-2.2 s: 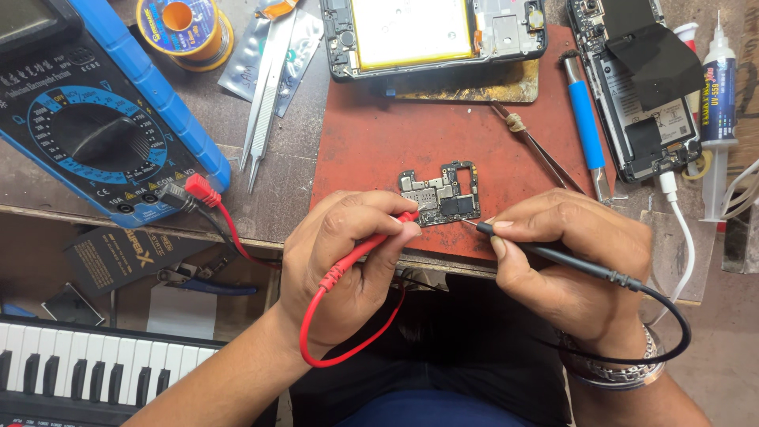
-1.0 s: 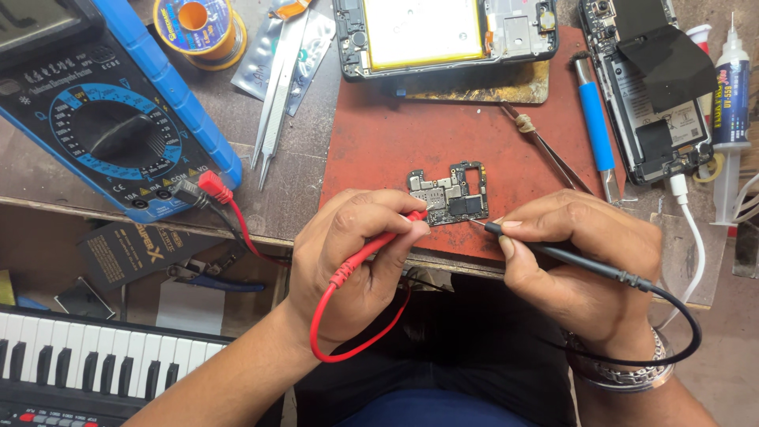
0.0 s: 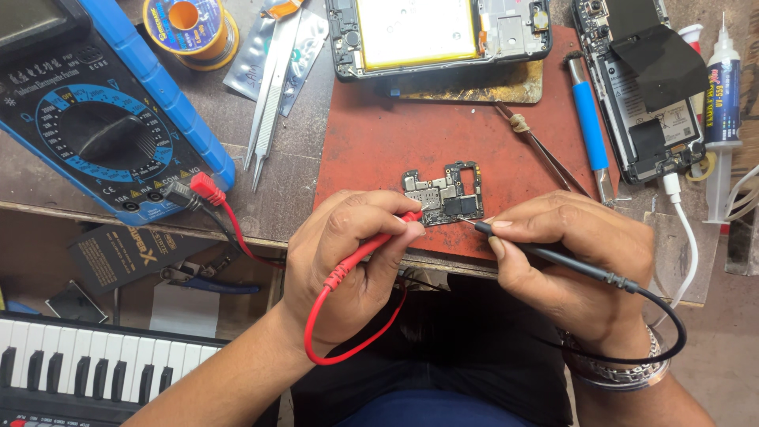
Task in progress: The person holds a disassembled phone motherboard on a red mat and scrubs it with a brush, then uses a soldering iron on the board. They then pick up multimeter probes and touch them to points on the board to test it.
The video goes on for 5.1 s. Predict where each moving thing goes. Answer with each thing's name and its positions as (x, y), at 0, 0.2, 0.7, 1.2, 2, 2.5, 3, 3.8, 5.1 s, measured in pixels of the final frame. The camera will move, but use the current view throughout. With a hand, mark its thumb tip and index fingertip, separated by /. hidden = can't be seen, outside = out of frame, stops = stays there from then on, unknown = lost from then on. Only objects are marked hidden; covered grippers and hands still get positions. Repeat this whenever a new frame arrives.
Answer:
red multimeter probe: (372, 244) (372, 243) (374, 243) (376, 234) (372, 224) stops
black multimeter probe: (546, 253) (544, 253) (545, 253) (543, 243) (544, 231) (544, 233) stops
right hand: (499, 232)/(508, 225) (497, 232)/(506, 224) (501, 231)/(506, 223) (501, 229)/(505, 220) (500, 221)/(508, 208) stops

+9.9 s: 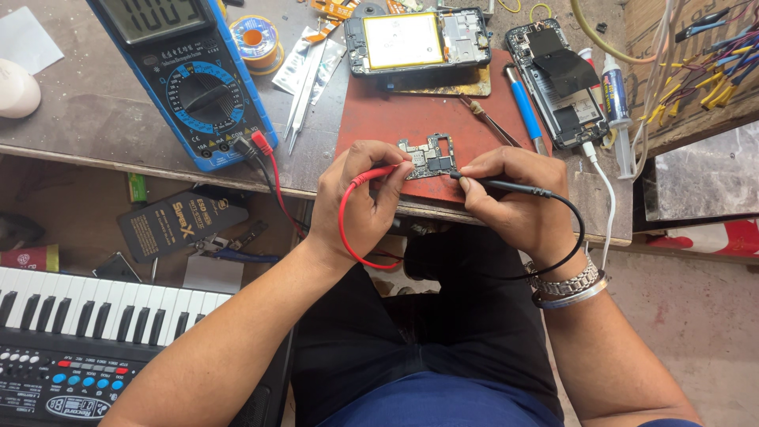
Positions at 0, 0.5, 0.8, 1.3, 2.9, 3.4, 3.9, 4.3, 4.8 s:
black multimeter probe: (499, 185) (500, 184) (500, 184) (499, 185) (501, 185) (500, 185) (514, 179) (512, 176) (517, 180)
right hand: (468, 180)/(472, 171) (468, 179)/(472, 170) (469, 179)/(473, 171) (469, 180)/(472, 172) (470, 180)/(473, 170) (469, 180)/(472, 172) (480, 170)/(484, 163) (485, 165)/(484, 153) (488, 167)/(487, 160)

